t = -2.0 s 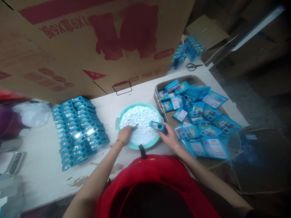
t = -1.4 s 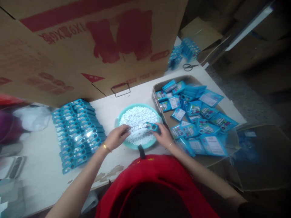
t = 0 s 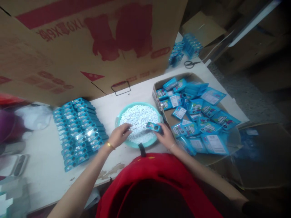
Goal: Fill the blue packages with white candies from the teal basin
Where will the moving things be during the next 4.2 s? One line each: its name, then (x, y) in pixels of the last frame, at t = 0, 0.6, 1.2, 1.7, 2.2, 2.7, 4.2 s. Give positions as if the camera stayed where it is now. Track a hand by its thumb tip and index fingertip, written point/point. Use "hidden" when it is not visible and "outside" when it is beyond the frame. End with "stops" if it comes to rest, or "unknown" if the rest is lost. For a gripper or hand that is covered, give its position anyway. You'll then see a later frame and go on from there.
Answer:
narrow metal scoop: (137, 129) (142, 129) (138, 130) (137, 130) (132, 124) (138, 131) (113, 147)
blue candy package: (154, 127) (147, 128) (156, 126) (148, 127) (150, 127) (153, 132) (111, 156)
left hand: (131, 131)/(132, 127) (134, 132)/(136, 133) (140, 131)/(140, 129) (131, 133)/(133, 131) (126, 129)/(125, 129) (139, 132)/(140, 130) (113, 158)/(111, 152)
right hand: (156, 132)/(156, 125) (152, 133)/(148, 126) (158, 131)/(159, 124) (152, 132)/(150, 125) (151, 131)/(151, 124) (154, 134)/(156, 128) (134, 155)/(130, 143)

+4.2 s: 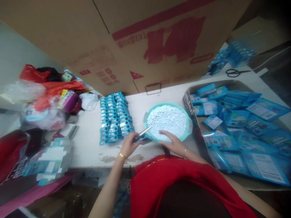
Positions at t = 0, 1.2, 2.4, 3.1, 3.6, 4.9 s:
narrow metal scoop: (144, 132) (165, 129) (172, 120) (163, 120) (166, 118) (167, 122)
blue candy package: (213, 122) (231, 119) (176, 123) (184, 121) (182, 122) (186, 121)
left hand: (143, 141)/(141, 135) (166, 129)/(165, 129) (168, 122)/(167, 121) (163, 122)/(163, 121) (162, 120)/(162, 118) (162, 122)/(161, 120)
right hand: (162, 142)/(160, 132) (235, 116)/(229, 112) (183, 128)/(179, 120) (188, 125)/(188, 119) (185, 126)/(185, 119) (187, 124)/(190, 118)

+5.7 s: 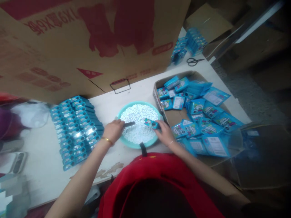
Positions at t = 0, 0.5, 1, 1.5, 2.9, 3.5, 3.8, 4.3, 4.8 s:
narrow metal scoop: (129, 124) (140, 128) (140, 128) (135, 127) (140, 121) (101, 92) (91, 92) (124, 131) (138, 132)
blue candy package: (151, 124) (156, 121) (147, 126) (154, 125) (143, 129) (102, 98) (93, 96) stops
blue candy package: (167, 104) (167, 104) (167, 104) (167, 104) (167, 104) (170, 108) (172, 110) (175, 114) (160, 137)
left hand: (126, 128)/(126, 128) (136, 130)/(136, 128) (135, 131)/(135, 132) (133, 130)/(133, 130) (138, 135)/(137, 123) (102, 99)/(99, 97) (90, 95)/(89, 93) (119, 132)/(120, 132) (140, 132)/(139, 131)
right hand: (156, 129)/(154, 122) (157, 126)/(159, 119) (153, 131)/(149, 124) (156, 130)/(156, 123) (148, 134)/(145, 127) (164, 109)/(163, 102) (163, 108)/(161, 101) (170, 115)/(176, 106) (162, 134)/(162, 128)

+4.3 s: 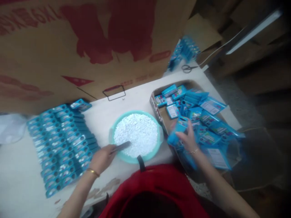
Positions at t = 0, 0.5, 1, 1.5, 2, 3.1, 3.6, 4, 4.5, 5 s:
narrow metal scoop: (121, 147) (137, 146) (136, 148) (128, 138) (133, 139) (129, 139) (137, 143) (139, 146) (127, 145) (140, 144)
blue candy package: (179, 131) (163, 154) (148, 142) (149, 141) (155, 140) (153, 137) (156, 133) (147, 140) (152, 138) (155, 133)
left hand: (116, 150)/(116, 148) (139, 146)/(138, 144) (130, 153)/(130, 148) (120, 145)/(120, 144) (133, 140)/(133, 137) (126, 143)/(126, 142) (132, 146)/(131, 142) (134, 151)/(132, 150) (124, 148)/(124, 147) (136, 147)/(135, 144)
right hand: (173, 131)/(177, 120) (165, 152)/(164, 143) (152, 147)/(150, 139) (154, 146)/(151, 139) (158, 146)/(158, 138) (157, 143)/(157, 135) (159, 140)/(161, 131) (153, 145)/(149, 138) (157, 144)/(155, 136) (159, 140)/(160, 132)

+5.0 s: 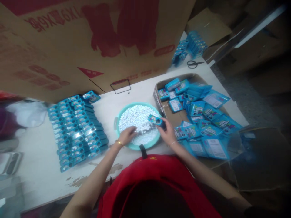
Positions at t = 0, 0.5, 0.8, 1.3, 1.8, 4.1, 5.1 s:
blue candy package: (156, 121) (147, 126) (148, 126) (156, 123) (149, 125) hidden (93, 102)
blue candy package: (176, 105) (176, 105) (176, 105) (176, 105) (176, 105) (160, 131) (148, 127)
left hand: (137, 133)/(137, 130) (136, 132)/(135, 133) (133, 131)/(133, 131) (140, 130)/(140, 129) (133, 132)/(134, 129) (144, 132)/(144, 130) (137, 133)/(136, 132)
right hand: (159, 126)/(160, 119) (153, 131)/(149, 125) (154, 131)/(151, 124) (157, 128)/(159, 120) (156, 129)/(153, 122) (162, 128)/(164, 123) (154, 132)/(149, 125)

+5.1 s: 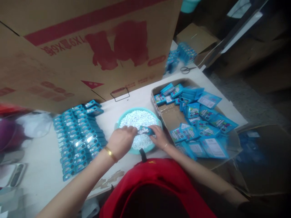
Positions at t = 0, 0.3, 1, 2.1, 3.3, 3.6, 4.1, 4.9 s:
narrow metal scoop: (140, 131) (133, 126) (136, 131) (136, 133) (129, 135) (138, 136) (134, 134) (133, 134)
blue candy package: (146, 130) (149, 130) (152, 129) (154, 125) (149, 129) (153, 129) (147, 132) (152, 130)
left hand: (134, 135)/(134, 135) (126, 132)/(126, 131) (131, 133)/(131, 130) (138, 134)/(139, 132) (128, 137)/(128, 137) (140, 136)/(140, 134) (129, 137)/(130, 135) (131, 136)/(131, 136)
right hand: (152, 135)/(147, 128) (152, 133)/(150, 127) (153, 133)/(153, 126) (154, 130)/(156, 123) (152, 133)/(151, 126) (152, 130)/(154, 125) (150, 136)/(149, 130) (152, 134)/(154, 128)

